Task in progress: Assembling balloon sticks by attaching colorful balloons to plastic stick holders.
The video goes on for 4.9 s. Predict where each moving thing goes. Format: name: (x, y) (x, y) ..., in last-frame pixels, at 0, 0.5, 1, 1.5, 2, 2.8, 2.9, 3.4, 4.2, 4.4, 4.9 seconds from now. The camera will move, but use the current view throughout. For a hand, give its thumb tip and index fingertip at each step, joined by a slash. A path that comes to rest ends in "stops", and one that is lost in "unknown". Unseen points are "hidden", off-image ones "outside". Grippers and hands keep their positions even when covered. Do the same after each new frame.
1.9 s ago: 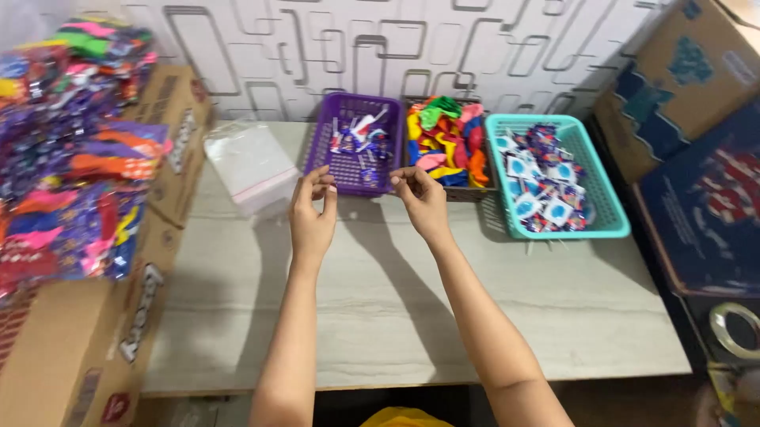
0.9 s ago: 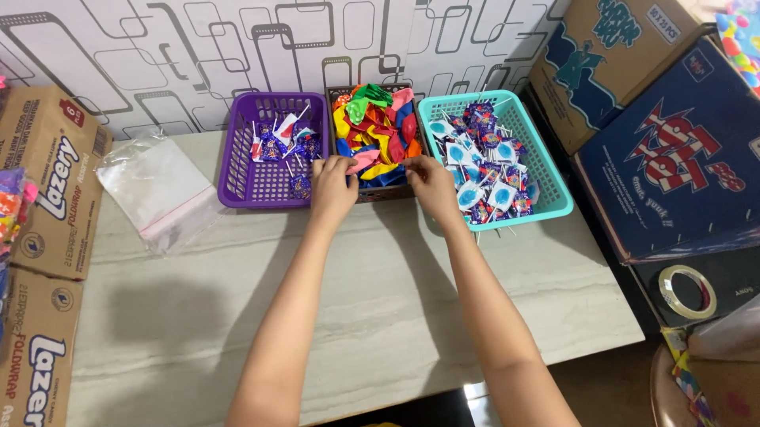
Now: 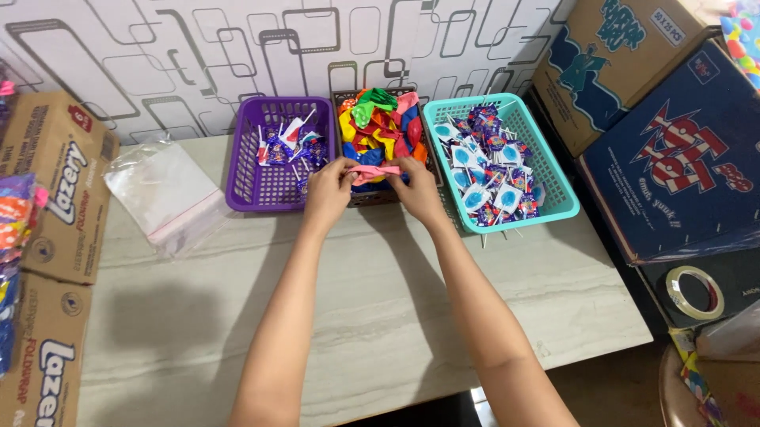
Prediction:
pink balloon: (372, 173) (332, 222) (299, 254) (290, 245) (265, 243) (266, 245) (252, 248) stops
purple-wrapped lollipop: (304, 187) (304, 187) (304, 187) (304, 187) (301, 193) (295, 204) (306, 221) (307, 248) (302, 253) (302, 260) (299, 261)
left hand: (356, 172)/(360, 168) (312, 226)/(321, 216) (278, 258)/(285, 251) (272, 252)/(275, 248) (249, 252)/(254, 240) (259, 249)/(260, 239) (273, 246)/(274, 238) (304, 251)/(302, 248) (291, 250)/(288, 240) (293, 252)/(292, 243) (290, 252)/(290, 249)
right hand: (386, 174)/(384, 166) (361, 220)/(361, 212) (326, 248)/(325, 242) (319, 211)/(317, 207) (302, 187)/(307, 185) (305, 220)/(303, 201) (308, 237)/(314, 213) (306, 260)/(309, 245) (320, 251)/(313, 244) (316, 267)/(315, 258) (311, 268)/(313, 263)

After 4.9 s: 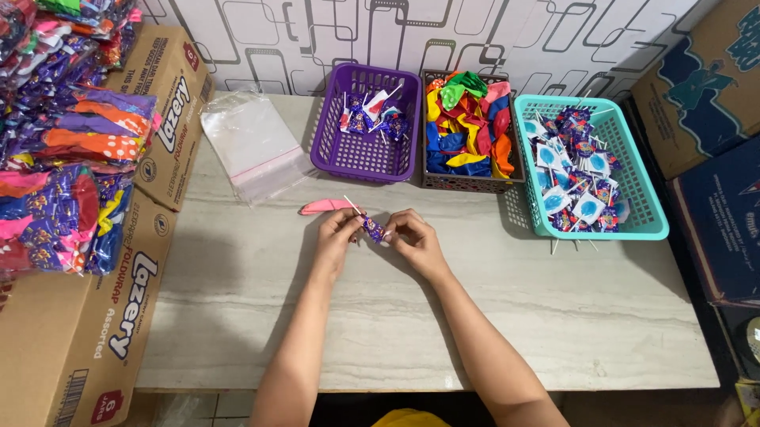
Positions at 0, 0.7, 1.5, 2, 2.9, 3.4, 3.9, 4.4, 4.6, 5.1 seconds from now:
pink balloon: (323, 206) (323, 206) (328, 211) (334, 211) (359, 202) (359, 203) (374, 196) (360, 201) stops
purple-wrapped lollipop: (373, 228) (375, 225) (392, 221) (390, 227) (384, 223) (383, 225) (393, 229) (389, 236) stops
left hand: (363, 218)/(363, 215) (368, 220)/(363, 217) (350, 219)/(353, 211) (354, 217)/(358, 215) (376, 224)/(377, 221) (373, 219)/(372, 220) (382, 227)/(388, 227) (373, 220)/(373, 214) (375, 220)/(377, 212) (371, 218)/(374, 207)
right hand: (384, 237)/(387, 232) (373, 233)/(374, 219) (391, 225)/(394, 222) (384, 232)/(386, 229) (387, 228)/(384, 222) (383, 227)/(380, 217) (390, 218)/(388, 216) (386, 223)/(384, 215) (386, 225)/(386, 218) (382, 228)/(379, 215)

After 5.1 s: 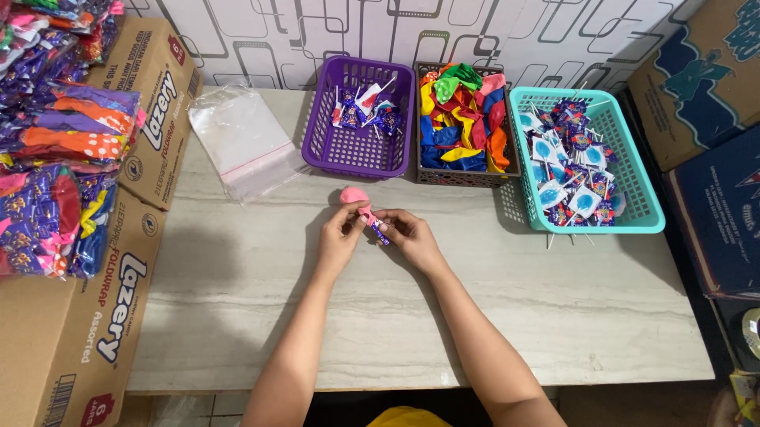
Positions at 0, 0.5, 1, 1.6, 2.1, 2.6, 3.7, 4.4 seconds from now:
pink balloon: (356, 199) (352, 200) (361, 193) (360, 197) (365, 206) (402, 213) stops
purple-wrapped lollipop: (380, 232) (378, 233) (386, 227) (384, 234) (392, 233) (445, 219) stops
yellow balloon: (458, 153) (458, 153) (458, 153) (458, 153) (458, 153) (458, 153) (476, 146) (376, 135)
left hand: (365, 215)/(368, 204) (358, 211)/(361, 206) (370, 220)/(369, 216) (371, 218)/(371, 218) (374, 220)/(373, 219) (399, 194)/(399, 192) (463, 156)/(466, 145) (389, 139)/(388, 130)
right hand: (376, 225)/(373, 213) (374, 229)/(371, 215) (384, 219)/(384, 211) (382, 224)/(384, 219) (389, 224)/(392, 220) (484, 186)/(488, 180) (470, 145)/(472, 140) (399, 139)/(403, 133)

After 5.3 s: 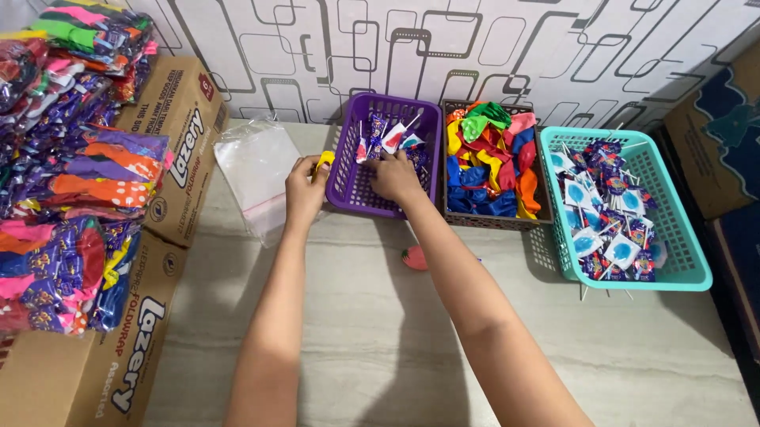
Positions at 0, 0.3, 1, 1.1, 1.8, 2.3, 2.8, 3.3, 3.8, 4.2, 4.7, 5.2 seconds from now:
yellow balloon: (324, 160) (324, 160) (371, 253) (372, 262) (351, 257) (351, 257) (351, 257) (351, 257) (351, 257) (374, 260) (364, 258) (372, 261)
purple-wrapped lollipop: hidden (395, 153) (421, 237) (422, 243) (405, 256) (401, 260) (400, 260) (399, 264) (400, 269) (425, 253) (429, 262) (431, 270)
left hand: (324, 166)/(327, 159) (323, 167)/(326, 163) (371, 256)/(373, 252) (378, 265)/(381, 260) (405, 262)/(404, 259) (397, 261)/(397, 258) (397, 262)/(389, 250) (395, 261)/(387, 253) (394, 264)/(386, 265) (390, 264)/(391, 252) (388, 264)/(392, 258) (384, 267)/(390, 250)
right hand: (371, 178)/(366, 165) (383, 161)/(384, 161) (430, 248)/(432, 237) (428, 255)/(432, 247) (407, 269)/(413, 267) (410, 269)/(409, 259) (412, 269)/(408, 259) (407, 273)/(401, 265) (402, 275)/(400, 267) (436, 258)/(431, 252) (431, 264)/(431, 259) (429, 271)/(429, 267)

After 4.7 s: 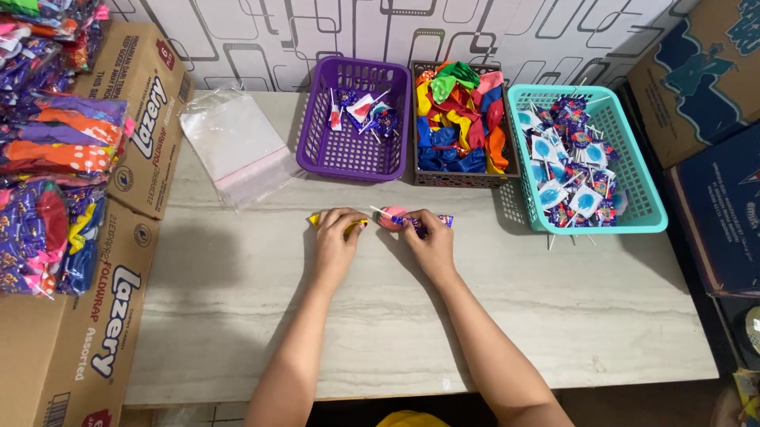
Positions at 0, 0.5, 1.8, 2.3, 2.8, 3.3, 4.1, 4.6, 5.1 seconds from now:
yellow balloon: (338, 221) (346, 223) (367, 230) (364, 232) (371, 206) (372, 205) (384, 198) (396, 206) (372, 202)
purple-wrapped lollipop: (401, 221) (403, 227) (386, 232) (385, 238) (398, 227) (390, 240) (387, 233) (385, 245) (390, 232)
left hand: (362, 225)/(366, 218) (358, 228)/(362, 210) (373, 233)/(374, 228) (373, 238)/(371, 230) (380, 231)/(379, 229) (380, 230)/(380, 230) (390, 243)/(384, 228) (385, 236)/(381, 231) (376, 229)/(384, 223)
right hand: (404, 222)/(404, 218) (402, 229)/(402, 226) (387, 237)/(384, 230) (379, 240)/(371, 226) (391, 226)/(389, 216) (385, 231)/(388, 224) (392, 224)/(392, 219) (387, 232)/(384, 233) (389, 235)/(391, 218)

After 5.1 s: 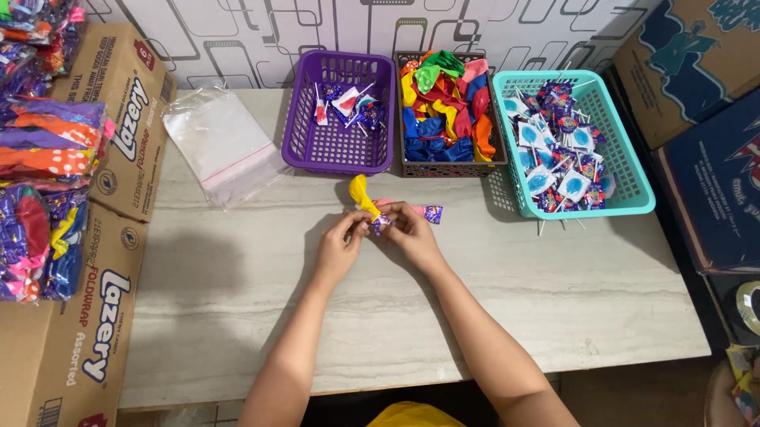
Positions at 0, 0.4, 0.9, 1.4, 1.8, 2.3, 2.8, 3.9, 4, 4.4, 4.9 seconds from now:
yellow balloon: (362, 196) (390, 218) (380, 230) stops
purple-wrapped lollipop: (380, 224) (419, 214) (416, 216) (416, 216) (416, 216) (416, 216) (416, 216) (416, 216) (416, 216) hidden hidden
yellow balloon: (446, 114) (446, 114) (446, 114) (448, 107) (445, 118) (329, 94) (286, 113) (271, 113) (276, 127) (328, 192) (338, 222)
purple, red and white wrapped lollipop: (321, 113) (321, 113) (321, 113) (321, 113) (321, 113) (321, 113) (321, 113) (336, 137) (340, 144) (366, 182) (364, 211)
left hand: (364, 222)/(372, 215) (372, 217)/(377, 214) (410, 135)/(416, 126) (426, 122)/(439, 115) (431, 111)/(434, 98) (327, 84)/(321, 68) (273, 93)/(263, 86) (252, 99)/(240, 87) (258, 115)/(246, 105) (328, 185)/(334, 176) (356, 208)/(351, 205)
right hand: (377, 227)/(379, 210) (427, 213)/(422, 201) (469, 139)/(464, 131) (449, 138)/(449, 126) (462, 131)/(461, 116) (411, 127)/(411, 118) (327, 144)/(319, 127) (334, 152)/(335, 128) (341, 157)/(342, 138) (375, 199)/(368, 179) (365, 224)/(363, 206)

